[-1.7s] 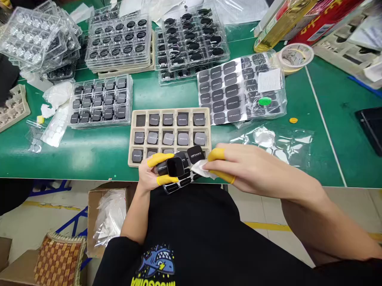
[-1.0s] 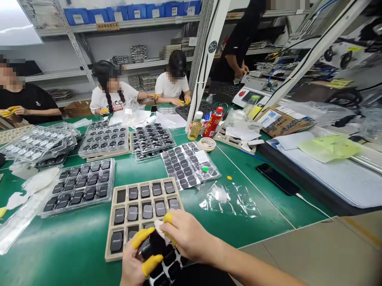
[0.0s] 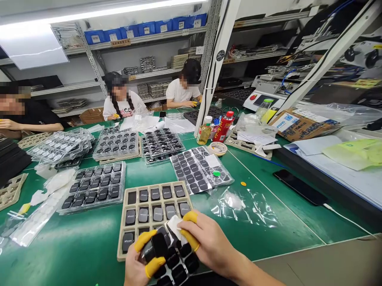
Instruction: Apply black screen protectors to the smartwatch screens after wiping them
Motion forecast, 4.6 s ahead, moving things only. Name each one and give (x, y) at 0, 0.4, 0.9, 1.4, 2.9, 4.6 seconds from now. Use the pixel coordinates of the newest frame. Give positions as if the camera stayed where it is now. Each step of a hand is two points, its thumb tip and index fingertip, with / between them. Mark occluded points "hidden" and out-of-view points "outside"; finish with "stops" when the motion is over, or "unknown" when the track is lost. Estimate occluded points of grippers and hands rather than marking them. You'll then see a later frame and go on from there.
black square smartwatch: (159, 245) (156, 249) (160, 241) (165, 241) (164, 251) hidden
white wiping cloth: (176, 227) (158, 235) (167, 241) (172, 232) (158, 236) (265, 207)
small sheet of black screen protectors: (176, 262) (174, 273) (174, 265) (177, 262) (175, 258) (176, 258)
left hand: (160, 257)/(151, 235) (167, 253)/(156, 231) (171, 250)/(163, 226) (173, 259)/(162, 232) (171, 275)/(160, 233) unknown
right hand: (186, 233)/(175, 230) (169, 238)/(159, 234) (177, 244)/(169, 243) (180, 233)/(174, 234) (171, 235)/(164, 235) (171, 245)/(169, 221)

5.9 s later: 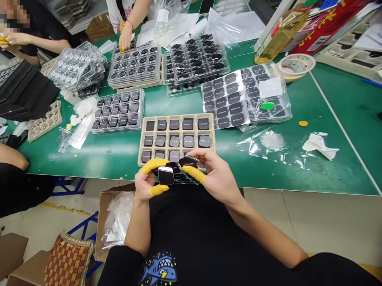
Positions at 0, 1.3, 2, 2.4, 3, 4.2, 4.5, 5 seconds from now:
black square smartwatch: (166, 176) (171, 174) (171, 169) (171, 169) (175, 167) (175, 158) (181, 166) (180, 167)
small sheet of black screen protectors: (181, 173) (185, 180) (185, 183) (186, 183) (186, 184) (189, 188) (190, 193) (191, 194)
single black screen protector: hidden hidden hidden hidden (197, 168) (223, 162) (183, 162) (179, 163)
left hand: (168, 190)/(164, 164) (166, 190)/(172, 163) (165, 181)/(172, 160) (165, 180)/(171, 160) (175, 181)/(173, 159) (179, 171)/(169, 149) (185, 183)/(178, 155) (181, 183)/(175, 155)
right hand: (182, 167)/(186, 157) (188, 170)/(188, 176) (190, 169)/(190, 176) (199, 162)/(196, 161) (203, 164)/(202, 166) (233, 159)/(230, 162) (183, 156)/(190, 161) (177, 159)/(187, 162)

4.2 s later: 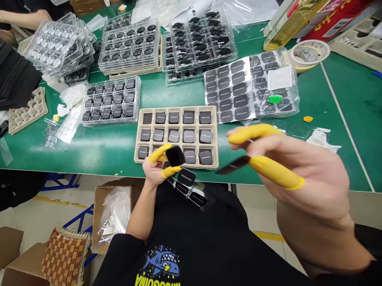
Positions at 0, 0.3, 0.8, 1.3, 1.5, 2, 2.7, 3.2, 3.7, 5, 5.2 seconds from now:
black square smartwatch: (174, 156) (181, 165) (180, 166) (178, 167) stops
small sheet of black screen protectors: (189, 188) (191, 194) (192, 196) stops
single black screen protector: (233, 165) (186, 164) (181, 164) (180, 166) (180, 167) (180, 168) (179, 169) stops
left hand: (178, 170)/(168, 145) (185, 183)/(177, 153) (181, 183)/(174, 153) (180, 186)/(174, 153) (179, 188)/(174, 155) (181, 190)/(174, 156) (179, 191)/(173, 157) (177, 189)/(172, 157) (175, 188)/(172, 157) stops
right hand: (247, 162)/(241, 165) (187, 158)/(194, 162) (179, 159)/(189, 162) (180, 161)/(189, 164) (182, 162)/(190, 165) (179, 166)/(189, 166) (180, 166)/(188, 167) (179, 166)/(188, 166) (180, 165)/(187, 167) (181, 162)/(183, 165) (180, 161)/(181, 162)

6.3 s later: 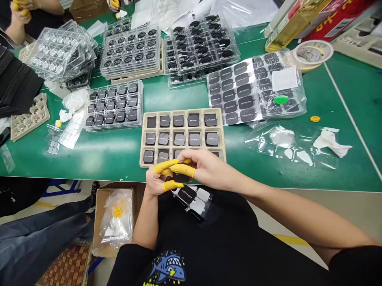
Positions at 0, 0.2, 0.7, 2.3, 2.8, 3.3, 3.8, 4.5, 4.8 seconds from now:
black square smartwatch: (181, 172) (171, 158) (152, 124) (99, 102) (91, 95) (90, 95) (89, 99) stops
small sheet of black screen protectors: (195, 201) (184, 192) (142, 186) (114, 162) (98, 136) (99, 138) (94, 144) (172, 198) (172, 202)
single black screen protector: (181, 174) (169, 158) (150, 123) hidden hidden hidden hidden hidden hidden
beige compartment tray of watches: (181, 139) (181, 139) (181, 139) (129, 111) (111, 105) (112, 105) (109, 109) stops
left hand: (182, 190)/(176, 163) (165, 177)/(156, 153) (117, 181)/(124, 169) (91, 138)/(92, 141) (78, 112)/(78, 116) (82, 114)/(84, 116) (76, 126)/(77, 128) (164, 188)/(168, 187) (168, 192)/(165, 190)
right hand: (166, 174)/(181, 172) (160, 148)/(167, 152) (146, 117)/(150, 110) unknown

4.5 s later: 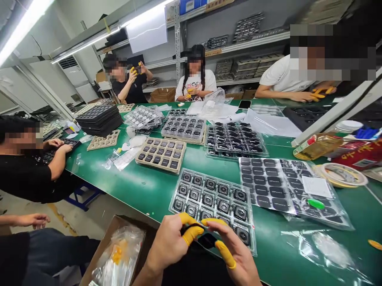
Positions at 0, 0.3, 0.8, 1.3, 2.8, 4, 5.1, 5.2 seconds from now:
small sheet of black screen protectors: (204, 242) (202, 249) (196, 279) (197, 285) (184, 227) (222, 229) (208, 215) (208, 214)
black square smartwatch: (242, 235) (242, 235) (242, 235) (242, 235) (242, 235) (225, 228) (212, 233) (212, 233)
left hand: (202, 228)/(203, 230) (203, 235)/(198, 234) (187, 278)/(184, 246) (186, 279)/(179, 254) (175, 216)/(165, 199) (222, 243)/(218, 226) (217, 245)/(215, 217) (216, 243)/(215, 217)
right hand: (215, 241)/(207, 224) (222, 259)/(219, 249) outside/(222, 279) outside (249, 222)/(248, 213) (218, 226)/(219, 221) (214, 223)/(210, 223) (214, 223)/(211, 222)

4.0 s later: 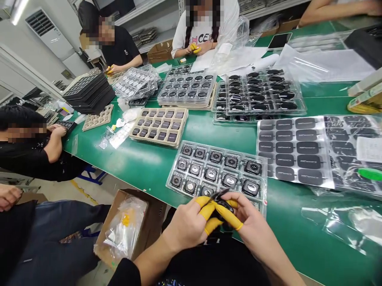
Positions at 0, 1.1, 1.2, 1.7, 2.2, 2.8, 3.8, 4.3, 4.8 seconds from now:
white wiping cloth: outside outside outside outside outside outside (219, 216) (214, 208) (251, 202)
small sheet of black screen protectors: (222, 208) (204, 194) (205, 194) (202, 191) (198, 207) (209, 211) (218, 238) (215, 230) (221, 213)
black square smartwatch: (226, 205) (210, 212) (210, 212) (202, 205) (185, 208) (197, 198) (207, 207) (202, 203) (206, 201)
left hand: (220, 223)/(217, 205) (213, 226)/(213, 197) (213, 224)/(213, 197) (207, 212)/(206, 193) (188, 214)/(186, 187) (201, 204)/(193, 184) (224, 226)/(220, 201) (219, 224)/(216, 199) (213, 216)/(207, 190)
right hand: (216, 208)/(219, 199) (211, 205)/(207, 202) (211, 204)/(208, 202) (213, 202)/(214, 200) outside outside (232, 224)/(215, 216) (225, 220)/(211, 212) (261, 213)/(240, 198)

